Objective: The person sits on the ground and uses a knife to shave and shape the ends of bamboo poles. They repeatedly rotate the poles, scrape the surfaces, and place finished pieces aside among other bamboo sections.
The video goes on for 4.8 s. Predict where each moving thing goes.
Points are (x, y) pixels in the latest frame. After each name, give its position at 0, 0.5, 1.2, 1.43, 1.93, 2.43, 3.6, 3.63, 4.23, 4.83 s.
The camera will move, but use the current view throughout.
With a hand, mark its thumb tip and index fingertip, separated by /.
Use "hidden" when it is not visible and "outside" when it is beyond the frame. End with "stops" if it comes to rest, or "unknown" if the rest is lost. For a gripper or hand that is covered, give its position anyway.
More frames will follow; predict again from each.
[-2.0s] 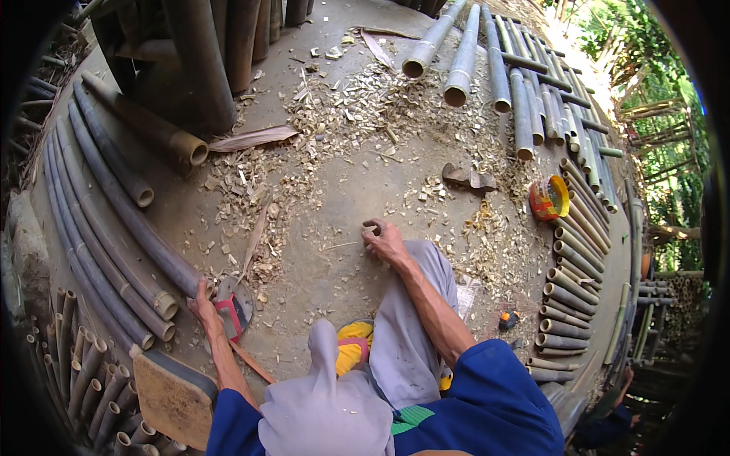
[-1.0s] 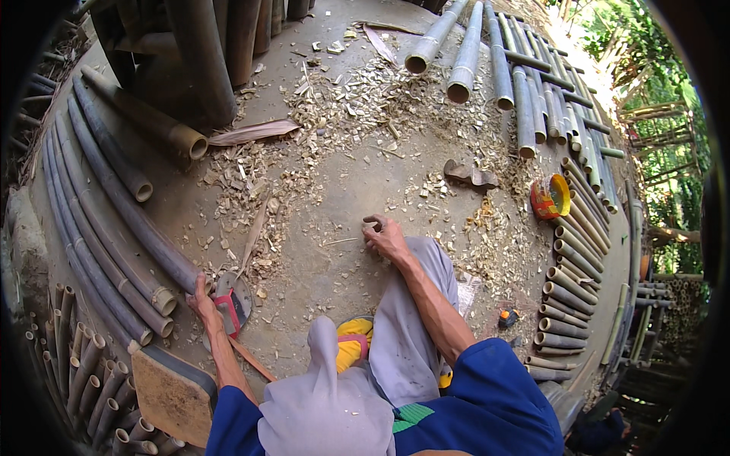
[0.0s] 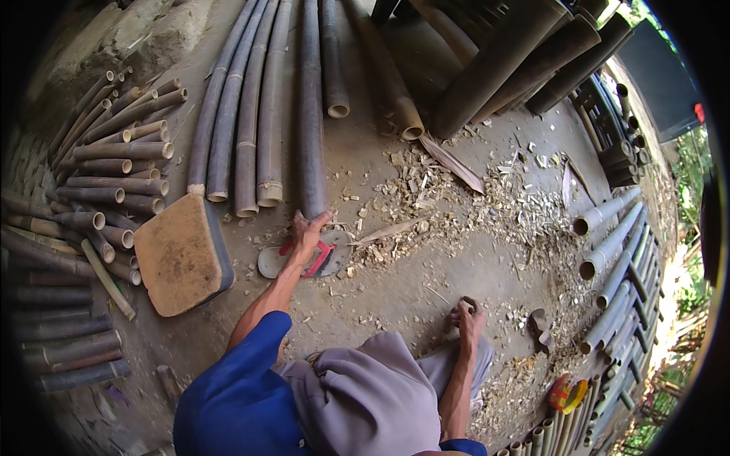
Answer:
long grey-brown bamboo pole: (270, 93) (268, 92) (278, 90) (285, 81) (301, 89) (291, 86) (297, 69) (298, 69) (295, 71) (286, 86)
left hand: (329, 214)/(311, 211) (268, 191)/(252, 183) (293, 184)/(272, 182) (292, 171)/(296, 175) (310, 164)/(324, 171) (302, 173)/(308, 176) (283, 167)/(295, 172) (283, 167)/(295, 172) (283, 170)/(295, 174) (289, 176)/(300, 182)

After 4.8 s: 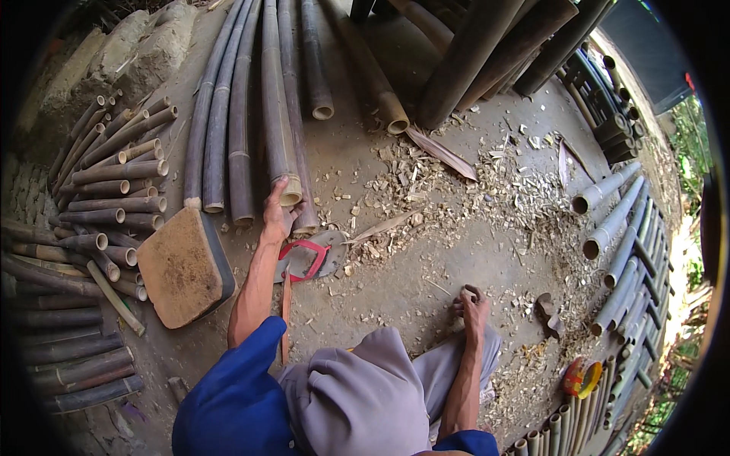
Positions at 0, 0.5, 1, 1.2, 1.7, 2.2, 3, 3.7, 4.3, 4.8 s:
long grey-brown bamboo pole: (274, 91) (285, 78) (286, 77) (282, 76) (271, 83) (293, 93) (313, 81) (288, 100) (305, 101) (345, 138)
left hand: (283, 178)/(295, 184) (286, 173)/(296, 175) (275, 171)/(287, 175) (271, 171)/(283, 174) (268, 176)/(279, 176) (326, 175)/(330, 185) (368, 170)/(369, 175) (317, 181)/(320, 189) (347, 205)/(361, 205) (417, 341)/(419, 325)
right hand: (463, 291)/(465, 285) (462, 292)/(464, 286) (458, 291)/(459, 285) (456, 289)/(456, 284) (455, 286)/(457, 280) (463, 290)/(465, 284) (467, 291)/(467, 285) (469, 289)/(470, 283) (462, 281)/(464, 272) (407, 294)/(430, 245)

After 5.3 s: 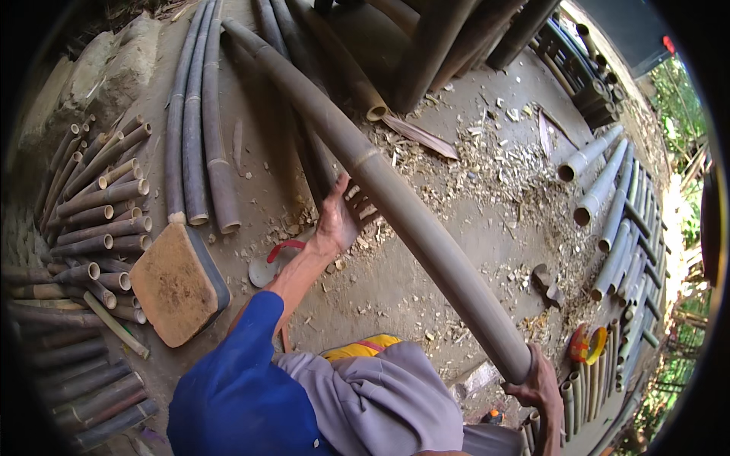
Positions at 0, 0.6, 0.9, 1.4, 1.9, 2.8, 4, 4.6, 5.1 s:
long grey-brown bamboo pole: (363, 162) (402, 266) (470, 295) (439, 247) (444, 301) (470, 338) (605, 449) (503, 406) (495, 412)
left hand: (339, 175)/(365, 178) (396, 234)/(411, 234) (460, 229)/(472, 191) (473, 242)/(484, 219) (406, 218)/(431, 220) (413, 190)/(430, 150) unknown
right hand: (503, 388)/(524, 348) (494, 427)/(519, 413) (497, 405)/(522, 407) (469, 421)/(494, 414) (481, 423)/(507, 420) (481, 398)/(503, 399) unknown

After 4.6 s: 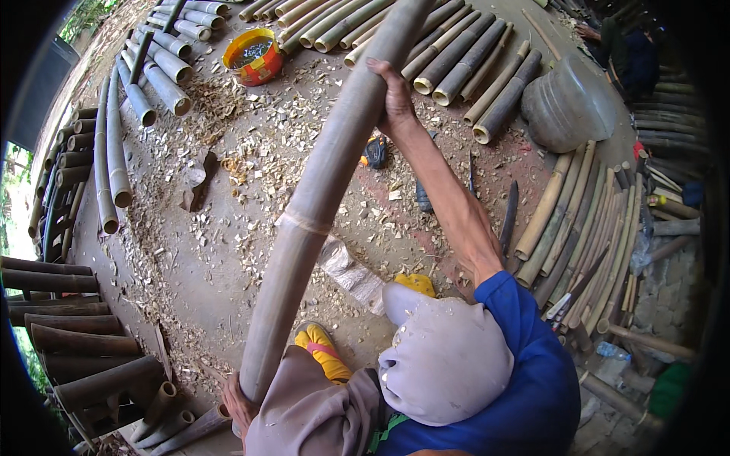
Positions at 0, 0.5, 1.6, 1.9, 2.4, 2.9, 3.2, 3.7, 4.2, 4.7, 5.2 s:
long grey-brown bamboo pole: (314, 205) (350, 178) (363, 144) (369, 149) (394, 116) (399, 141) (424, 125) (448, 134) stops
long knife with grey handle: (509, 222) (509, 222) (503, 220) (504, 223) (513, 237) (455, 212) (421, 209) (387, 272) (404, 252) (416, 230) (401, 251)
left hand: (265, 388)/(232, 370) (259, 408)/(236, 390) (315, 288)/(305, 258) (319, 289)/(313, 258) (329, 272)/(337, 255) (337, 231)/(366, 238) (363, 216)/(398, 226) (388, 216)/(423, 228) (393, 210)/(421, 225) (391, 210)/(424, 225) (394, 203)/(427, 217)
right hand: (371, 62)/(363, 64) (395, 76)/(392, 79) (483, 250)/(494, 229) (487, 254)/(501, 234) (498, 267)/(516, 259) (433, 265)/(445, 247) (433, 282)/(442, 256) (436, 299)/(442, 273) (444, 287)/(456, 275) (447, 273)/(455, 265) (438, 280)/(449, 268)

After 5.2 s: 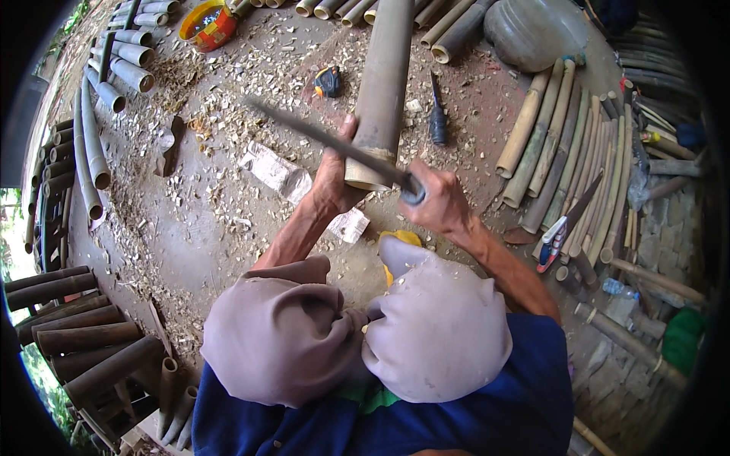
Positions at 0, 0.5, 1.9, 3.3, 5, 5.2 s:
long grey-brown bamboo pole: (390, 48) (393, 48) (389, 46) (387, 45) (385, 42) (375, 46)
long knife with grey handle: (340, 146) (353, 153) (340, 167) (345, 144) (390, 92) (340, 164)
right hand: (405, 191)/(414, 176) (410, 191)/(419, 180) (409, 188)/(416, 182) (407, 177)/(413, 168) (420, 163)/(425, 158) (402, 195)/(409, 183)

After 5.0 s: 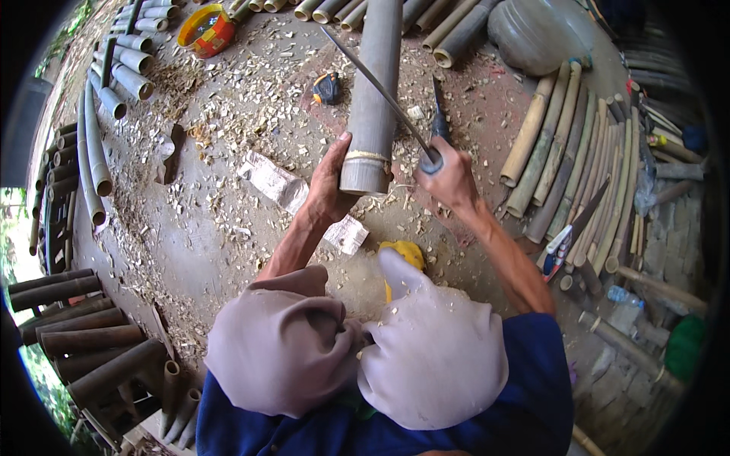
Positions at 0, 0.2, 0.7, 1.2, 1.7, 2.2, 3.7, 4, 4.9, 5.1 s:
long grey-brown bamboo pole: (381, 48) (371, 53) (372, 58) (374, 56) (374, 59) (373, 59) (309, 86) (296, 102) (306, 81) (298, 84)
long knife with grey handle: (388, 100) (335, 176) (334, 179) (341, 165) (344, 166) (338, 173) (408, 134) (382, 133) (474, 144) (467, 139)
left hand: (340, 130)/(374, 141) (329, 130)/(380, 145) (333, 132)/(378, 144) (334, 133)/(377, 139) (337, 136)/(372, 144) (335, 138)/(370, 145) (284, 254)/(276, 230) (270, 322)/(253, 297) (308, 242)/(280, 214) (306, 241)/(277, 215)
right hand: (419, 174)/(424, 169) (399, 207)/(407, 195) (409, 192)/(405, 181) (400, 192)/(409, 181) (403, 190)/(410, 184) (397, 192)/(409, 186) (406, 195)/(426, 171) (386, 197)/(403, 176) (467, 185)/(489, 170) (462, 180)/(483, 163)

